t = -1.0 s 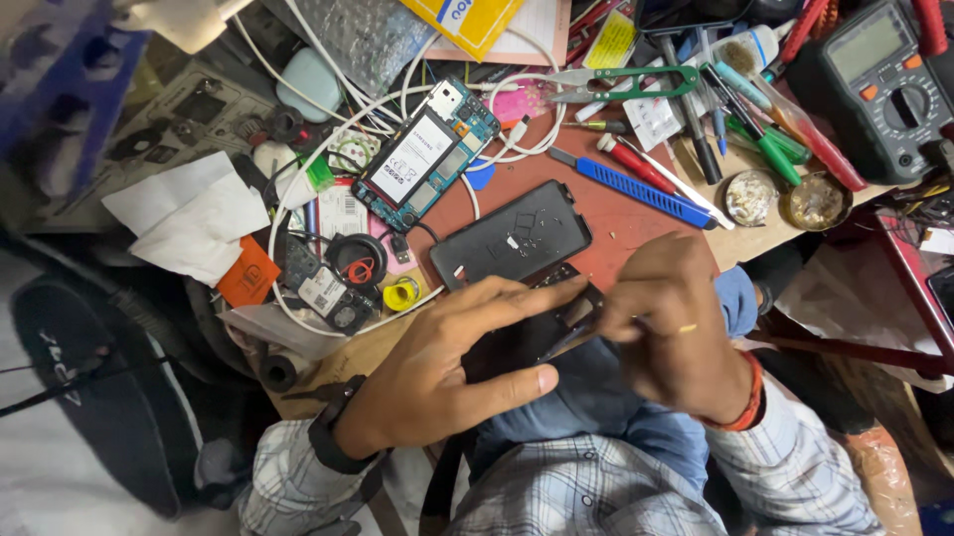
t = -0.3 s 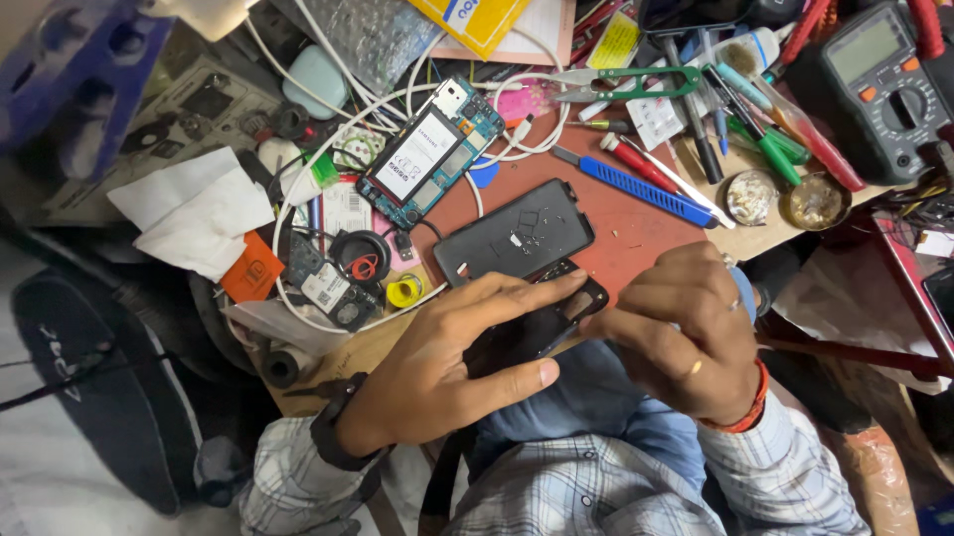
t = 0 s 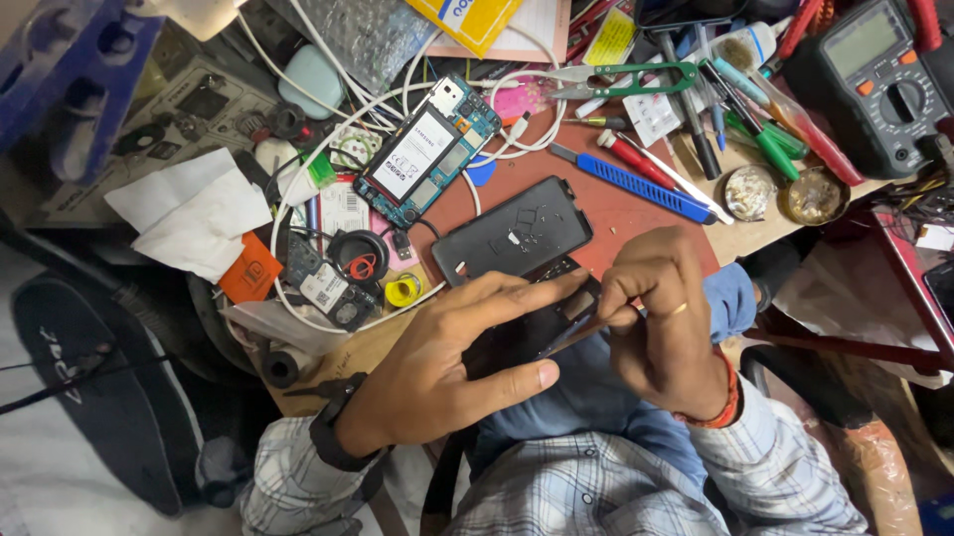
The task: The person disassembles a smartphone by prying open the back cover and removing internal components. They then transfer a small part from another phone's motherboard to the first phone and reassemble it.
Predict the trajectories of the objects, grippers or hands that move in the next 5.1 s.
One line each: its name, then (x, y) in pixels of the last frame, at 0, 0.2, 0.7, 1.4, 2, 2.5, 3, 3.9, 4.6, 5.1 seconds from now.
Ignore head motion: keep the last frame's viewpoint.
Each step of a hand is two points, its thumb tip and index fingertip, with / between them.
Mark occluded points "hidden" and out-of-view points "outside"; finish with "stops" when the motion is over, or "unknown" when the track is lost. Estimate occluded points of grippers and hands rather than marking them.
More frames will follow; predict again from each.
black smartphone frame: (528, 323) (525, 324) (525, 324) (521, 321) (475, 249) (464, 239) (527, 231) (515, 226) (502, 237) (502, 237)
yellow Meetoo package: (467, 16) (467, 16) (467, 16) (467, 16) (467, 16) (467, 16) (467, 16) (467, 16) outside (658, 312)
left hand: (548, 380)/(570, 280) (545, 382)/(571, 283) (545, 379)/(569, 278) (545, 377)/(568, 277) (495, 281)/(477, 166) (479, 270)/(441, 147) (520, 267)/(510, 153) (525, 251)/(494, 151) outside (644, 381)/(619, 350)
right hand: (605, 296)/(614, 295) (673, 291)/(667, 294) (586, 311)/(600, 301) (648, 294)/(672, 282) (756, 261)/(761, 263) (718, 280)/(726, 269) (750, 299)/(756, 288) (769, 308)/(774, 296) (803, 322)/(809, 312) (713, 349)/(743, 294)

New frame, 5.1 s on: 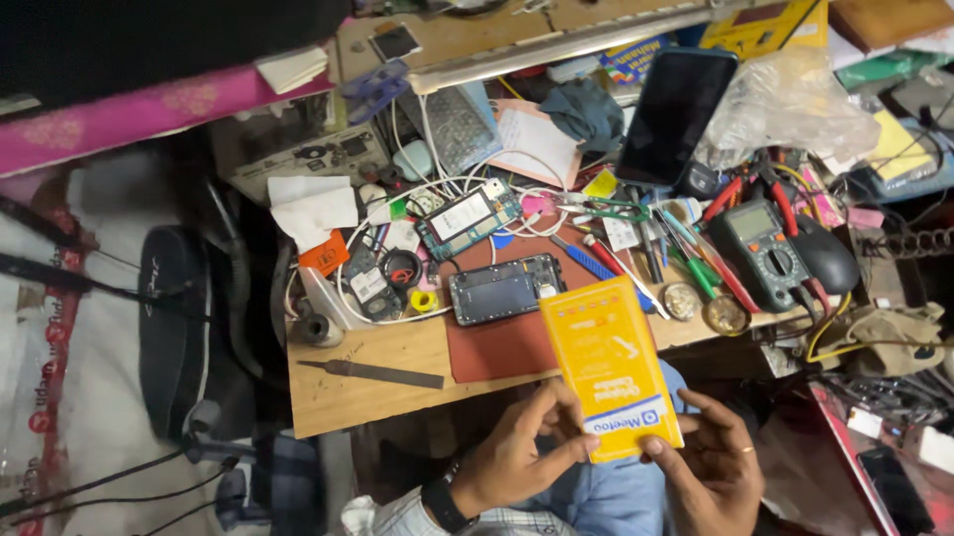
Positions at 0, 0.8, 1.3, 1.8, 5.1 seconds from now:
yellow Meetoo package: (608, 366) (570, 417) (611, 422) (895, 110) outside
left hand: (593, 438)/(577, 408) (561, 461)/(560, 355) (559, 432)/(526, 314) (485, 380)/(442, 336) (508, 381)/(503, 347)
right hand: (657, 444)/(685, 401) (646, 455)/(644, 431) (697, 458)/(701, 439) (916, 157)/(927, 147) outside

